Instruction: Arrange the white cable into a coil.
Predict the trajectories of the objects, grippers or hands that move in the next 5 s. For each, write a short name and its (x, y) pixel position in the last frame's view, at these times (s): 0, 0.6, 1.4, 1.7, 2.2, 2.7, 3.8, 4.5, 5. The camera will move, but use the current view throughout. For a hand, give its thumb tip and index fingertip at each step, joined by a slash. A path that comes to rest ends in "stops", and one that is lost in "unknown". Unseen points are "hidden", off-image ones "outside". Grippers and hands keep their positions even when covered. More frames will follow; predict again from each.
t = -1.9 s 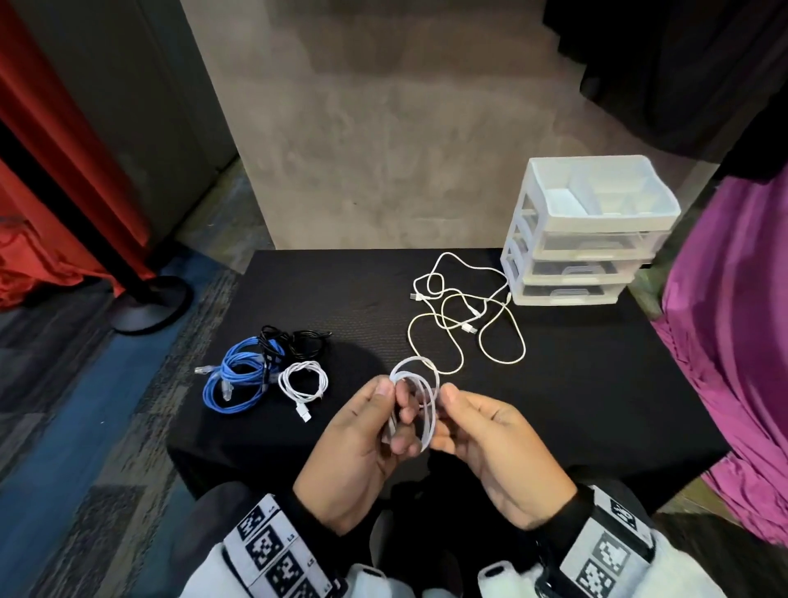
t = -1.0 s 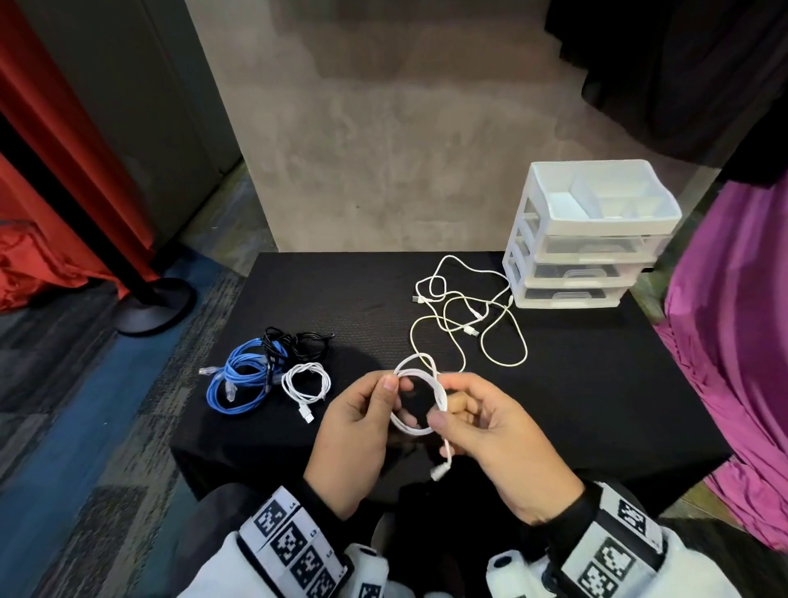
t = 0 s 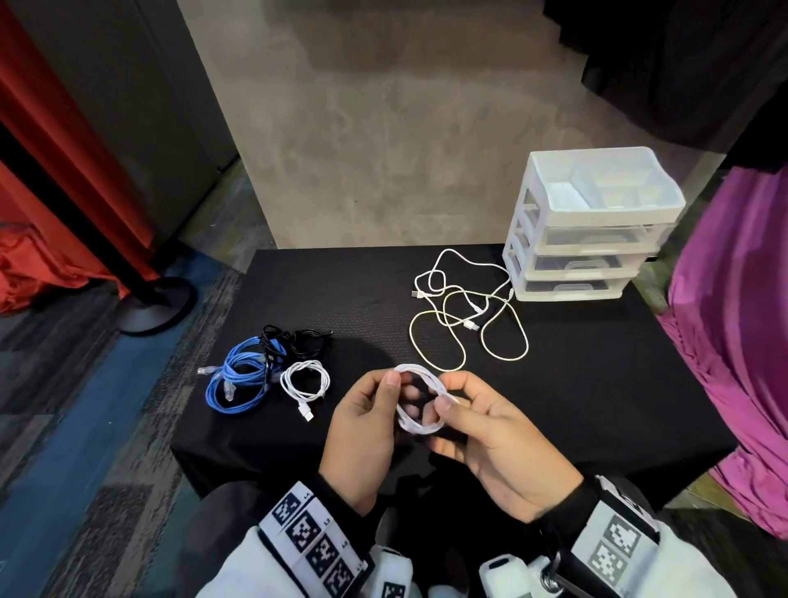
white USB cable: (419, 398) (423, 419) (425, 439) (425, 432) (423, 428) (423, 423) (426, 436) (431, 412) (425, 418)
left hand: (395, 373)/(415, 383) (401, 375)/(415, 397) (418, 396)/(425, 409) (425, 397)/(433, 402) (395, 386)/(401, 386) (399, 390)/(399, 391) (419, 412)/(420, 425) (422, 405)/(435, 402) (429, 403)/(427, 410)
right hand: (438, 397)/(430, 388) (414, 439)/(415, 387) (432, 402)/(427, 391) (431, 408)/(426, 412) (428, 416)/(424, 419) (431, 405)/(431, 395) (441, 401)/(447, 410) (441, 408)/(443, 396) (439, 412)/(431, 397)

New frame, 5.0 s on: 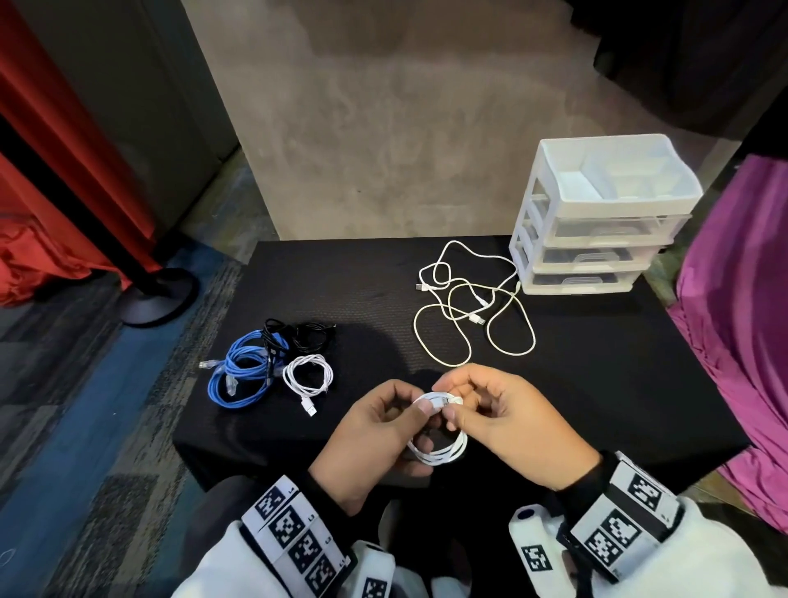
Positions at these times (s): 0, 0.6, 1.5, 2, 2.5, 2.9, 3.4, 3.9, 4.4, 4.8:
white USB cable: (437, 429) (439, 426) (308, 367) (318, 391) stops
cream USB cable: (473, 322) (473, 322) (473, 322) (469, 353) (415, 358) (456, 361) (501, 343) (470, 343) (444, 408) (453, 439)
left hand: (435, 401)/(433, 407) (416, 395)/(420, 389) (301, 364)/(294, 365) (378, 395)/(383, 398) (327, 319)/(338, 314) (326, 343)/(334, 327) (396, 360)/(404, 363) (411, 364)/(421, 395) (422, 394)/(438, 418) (449, 427)/(465, 425)
right hand: (446, 410)/(437, 395) (443, 399)/(438, 385) (440, 390)/(442, 371) (437, 442)/(437, 440) (473, 376)/(477, 385) (570, 300)/(566, 314) (545, 367)/(546, 320) (500, 348)/(493, 373) (449, 412)/(453, 428) (461, 386)/(462, 410)

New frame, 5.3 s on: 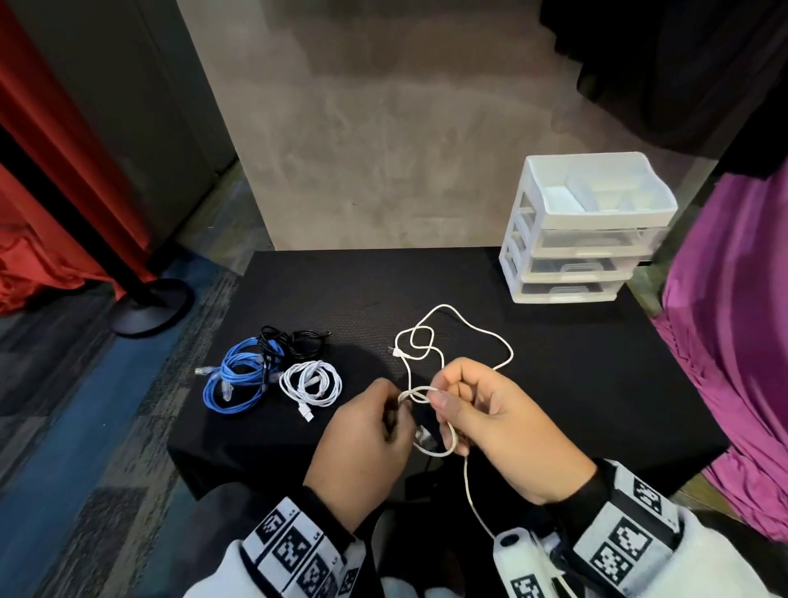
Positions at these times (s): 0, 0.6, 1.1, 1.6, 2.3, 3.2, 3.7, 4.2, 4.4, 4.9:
cream USB cable: (431, 422) (401, 395) (404, 415) (385, 375) (470, 453) (373, 408) (362, 363) (395, 397) (422, 403) (421, 413)
left hand: (408, 408)/(402, 414) (365, 351)/(381, 377) (388, 382)/(392, 407) (355, 342)/(377, 357) (449, 437)/(437, 469) (344, 367)/(343, 393) (336, 338)/(340, 352) (398, 374)/(404, 393) (415, 390)/(427, 429) (396, 373)/(413, 407)
right hand: (434, 395)/(438, 403) (431, 398)/(430, 422) (431, 415)/(432, 438) (414, 405)/(409, 427) (464, 343)/(459, 358) (445, 385)/(434, 370) (456, 360)/(450, 376) (413, 444)/(412, 456) (428, 395)/(435, 396) (424, 411)/(411, 383)

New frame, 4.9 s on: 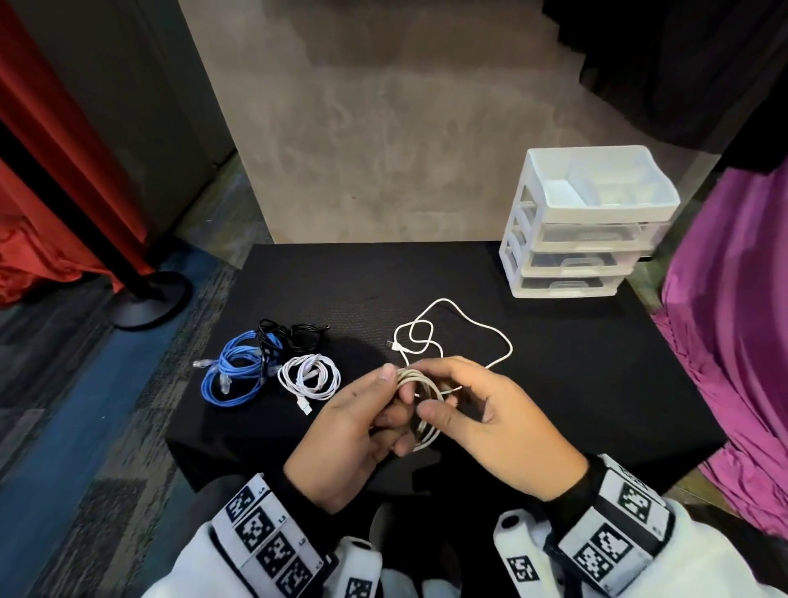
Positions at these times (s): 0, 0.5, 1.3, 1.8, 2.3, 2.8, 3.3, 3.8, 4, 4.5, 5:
cream USB cable: (420, 407) (418, 409) (437, 431) (414, 407) (415, 387) (409, 384) (390, 383) (314, 365) stops
white USB cable: (442, 335) (442, 335) (442, 335) (442, 335) (442, 335) (442, 335) (442, 335) (442, 335) (440, 336) (451, 333) (534, 287)
left hand: (394, 367)/(412, 401) (412, 371)/(418, 387) (435, 400)/(430, 415) (394, 364)/(405, 392) (410, 372)/(418, 375) (398, 367)/(410, 360) (377, 370)/(383, 371) (300, 345)/(295, 349) (299, 346)/(285, 346) (416, 352)/(433, 371) (382, 376)/(385, 394)
right hand: (423, 405)/(410, 377) (409, 406)/(436, 400) (486, 358)/(474, 363) (443, 403)/(442, 403) (439, 382)/(423, 387) (431, 387)/(425, 387) (425, 379)/(415, 356) (443, 393)/(449, 381) (441, 399)/(452, 406) (451, 345)/(448, 360) (611, 259)/(594, 273)

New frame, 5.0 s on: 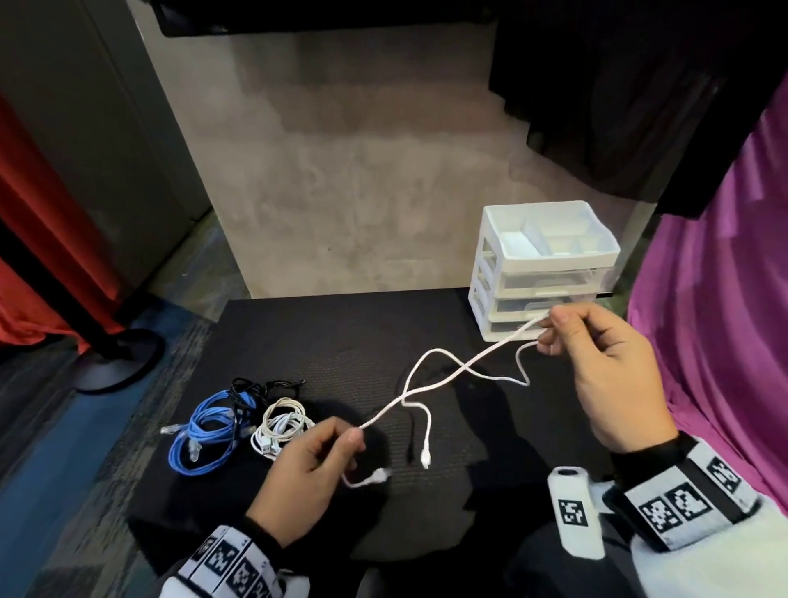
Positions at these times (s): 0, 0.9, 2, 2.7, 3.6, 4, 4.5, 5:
white USB cable: (449, 376) (416, 389) (385, 450) (401, 450) (388, 470) (359, 460) (326, 458) (374, 449)
left hand: (356, 434)/(360, 452) (350, 399)/(349, 423) (388, 439)/(383, 466) (401, 441)/(397, 418) (381, 422)/(399, 451) (342, 402)/(354, 425) (328, 391)/(339, 382) (366, 413)/(378, 449)
right hand: (558, 311)/(545, 325) (472, 376)/(472, 385) (423, 408)/(419, 415) (420, 402)/(417, 415) (407, 414)/(405, 428) (391, 435)/(378, 460) (375, 502)/(386, 520) (406, 419)/(420, 428)

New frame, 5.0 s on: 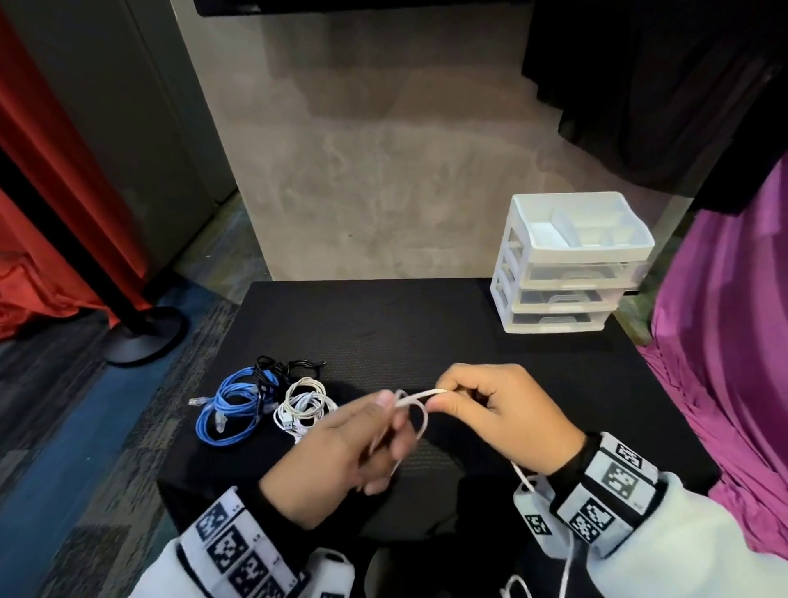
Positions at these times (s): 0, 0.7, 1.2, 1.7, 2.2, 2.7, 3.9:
white USB cable: (412, 417) (348, 421) (431, 440) (385, 418) (364, 400) (428, 472) (404, 448)
left hand: (392, 392)/(402, 427) (337, 357)/(354, 364) (408, 403)/(426, 437) (354, 374)/(362, 394) (337, 363)/(368, 371) (411, 407)/(433, 464) (394, 412)/(403, 439)
right hand: (430, 400)/(443, 410) (404, 499)/(409, 505) (437, 385)/(430, 407) (443, 435)/(441, 452) (404, 475)/(405, 493) (416, 430)/(429, 430) (420, 436)/(413, 413)

